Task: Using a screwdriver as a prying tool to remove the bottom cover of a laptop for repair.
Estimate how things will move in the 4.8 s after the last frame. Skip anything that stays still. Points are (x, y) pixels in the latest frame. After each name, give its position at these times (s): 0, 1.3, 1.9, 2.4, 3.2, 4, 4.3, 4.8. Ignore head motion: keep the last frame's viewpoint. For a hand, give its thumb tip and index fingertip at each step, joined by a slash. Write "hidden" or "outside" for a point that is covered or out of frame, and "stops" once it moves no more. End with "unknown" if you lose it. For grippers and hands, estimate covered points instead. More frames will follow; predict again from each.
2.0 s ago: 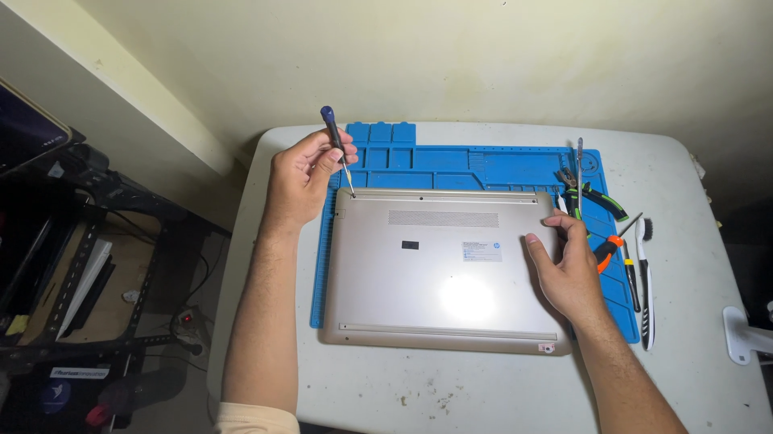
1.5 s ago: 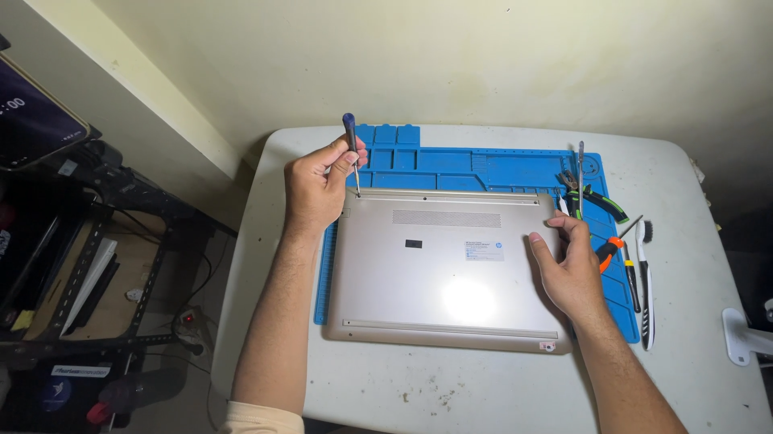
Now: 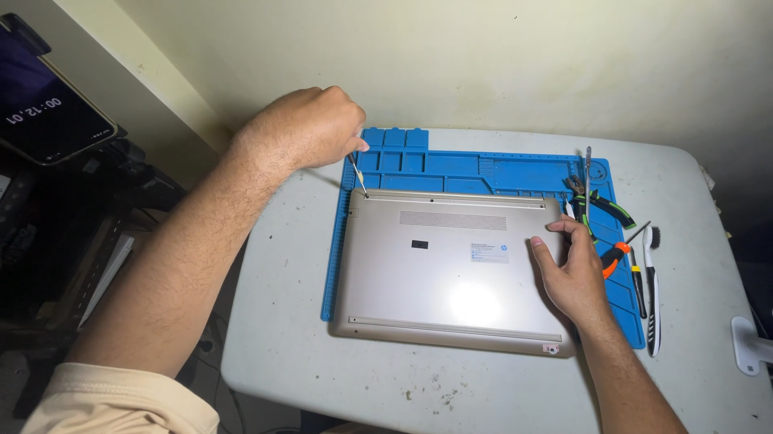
left hand: (354, 145)/(339, 146) (351, 159)/(349, 151) (363, 154)/(356, 152) (358, 156)/(369, 137) (356, 159)/(353, 153) (357, 151)/(341, 148) stops

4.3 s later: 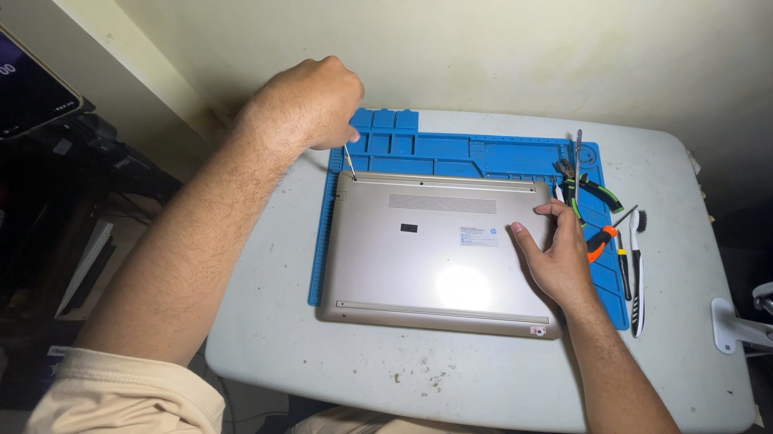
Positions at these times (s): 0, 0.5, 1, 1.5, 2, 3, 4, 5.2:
precision screwdriver with dark blue handle: (347, 154) (348, 150) (347, 148) (340, 147) (401, 171) (448, 226) (407, 184) (417, 156)
left hand: (352, 137)/(326, 128) (347, 135)/(322, 128) (343, 115)/(335, 116) (334, 125)/(322, 119) (368, 156)/(359, 173) (421, 218)/(414, 223) (374, 189)/(379, 191) (412, 138)/(413, 141)
right hand: (517, 229)/(540, 209) (517, 229)/(540, 210) (519, 224)/(541, 209) (521, 224)/(542, 211) (522, 220)/(529, 197) (488, 239)/(486, 232) (521, 220)/(542, 199) (522, 228)/(555, 197)

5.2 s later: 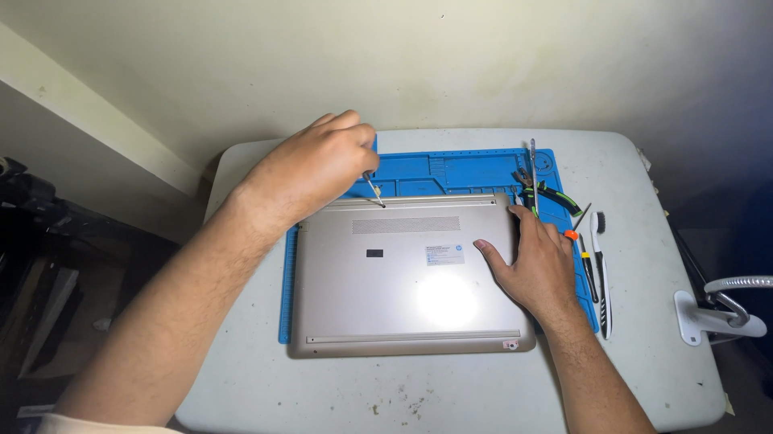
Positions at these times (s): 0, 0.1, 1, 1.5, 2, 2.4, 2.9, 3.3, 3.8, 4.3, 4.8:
precision screwdriver with dark blue handle: (371, 184) (379, 185) (384, 194) (378, 186) stops
left hand: (364, 167)/(365, 169) (375, 155)/(376, 163) (397, 141)/(383, 159) (378, 139)/(373, 149) (388, 144)/(377, 156) (381, 155)/(371, 155) (386, 162)/(373, 150) (381, 157)/(376, 146) (379, 149)/(374, 146) (384, 162)/(376, 148) (357, 131)/(372, 154)

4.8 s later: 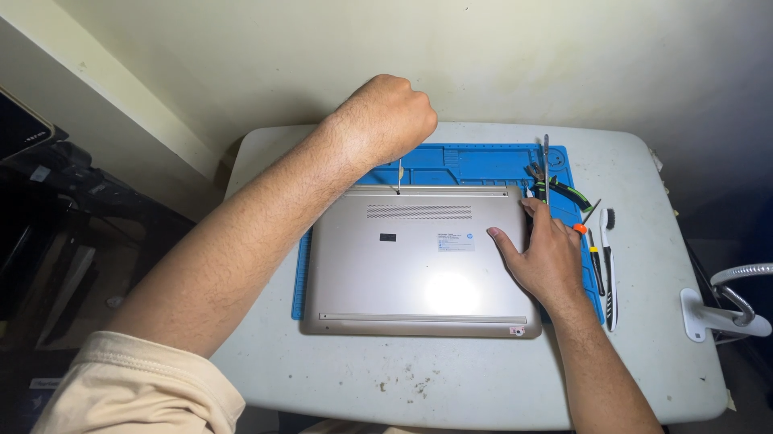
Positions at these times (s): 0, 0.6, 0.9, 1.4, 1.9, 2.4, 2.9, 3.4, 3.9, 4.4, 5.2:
precision screwdriver with dark blue handle: (400, 169) (395, 168) (391, 158) (410, 203) (422, 225) (427, 225) (443, 234) (439, 237) (428, 202) (482, 168) (509, 163)
left hand: (376, 117)/(390, 139) (413, 142)/(389, 134) (400, 137)/(368, 135) (376, 195)/(374, 219) (390, 210)/(386, 235) (397, 216)/(388, 237) (419, 239)/(410, 246) (416, 240)/(407, 247) (399, 202)/(396, 214) (468, 159)/(473, 154) (511, 133)/(507, 138)
right hand: (492, 232)/(525, 203) (492, 232)/(524, 203) (493, 233)/(525, 204) (488, 225)/(497, 206) (486, 225)/(489, 217) (467, 236)/(468, 234) (463, 240)/(457, 243) (464, 238)/(461, 237) (515, 214)/(522, 204) (513, 220)/(520, 197) (515, 219)/(515, 196)

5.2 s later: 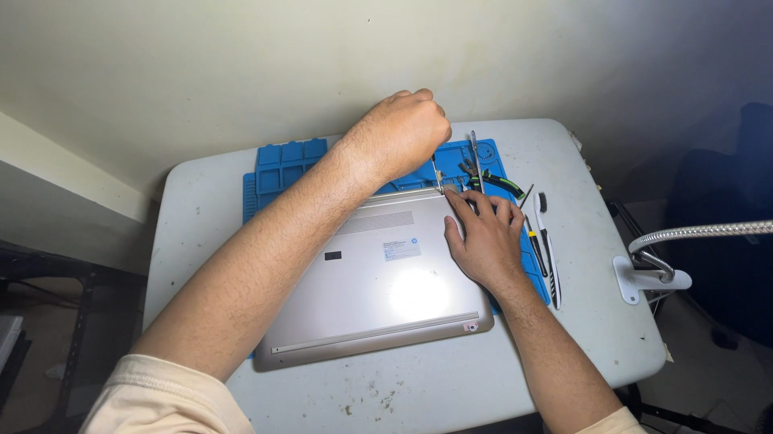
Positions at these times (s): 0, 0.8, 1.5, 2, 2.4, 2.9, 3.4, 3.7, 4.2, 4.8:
precision screwdriver with dark blue handle: (435, 166) (448, 185) (445, 172) (447, 174) (445, 173) (448, 172) (448, 173) (447, 175) stops
left hand: (431, 137)/(428, 142) (481, 142)/(469, 156) (456, 129)/(463, 138) (462, 125)/(464, 136) (457, 124)/(456, 136) (456, 127)/(459, 135) (459, 122)/(463, 134) (449, 161)/(462, 139) (454, 136)/(466, 135) (476, 129)/(471, 133)

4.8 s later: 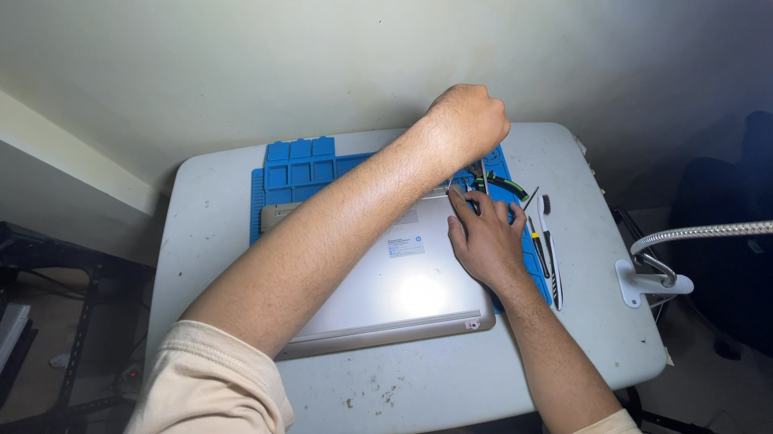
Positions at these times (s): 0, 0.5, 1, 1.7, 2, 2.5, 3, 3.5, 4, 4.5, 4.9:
precision screwdriver with dark blue handle: (451, 180) (442, 155) (361, 223) (387, 242) (385, 233) (388, 241) (390, 245) (271, 211) (246, 199) (227, 189) (232, 188)
silver HP laptop: (372, 268) (372, 268) (372, 268) (372, 268) (372, 268) (372, 268) (372, 268) (374, 268) (375, 265) (372, 243) (375, 238)
left hand: (482, 130)/(477, 134) (437, 122)/(428, 125) (327, 218)/(326, 247) (363, 252)/(358, 250) (358, 245)/(361, 257) (358, 250)/(364, 263) (360, 252)/(366, 265) (286, 234)/(262, 250) (278, 226)/(255, 245) (266, 215)/(250, 233) (269, 214)/(253, 230)
right hand: (453, 218)/(453, 196) (456, 220)/(470, 191) (429, 227)/(435, 209) (434, 234)/(434, 230) (422, 235)/(420, 236) (424, 237)/(420, 234) (419, 238)/(415, 235) (436, 236)/(467, 211) (453, 221)/(467, 220) (461, 200)/(468, 203) (448, 202)/(459, 194)

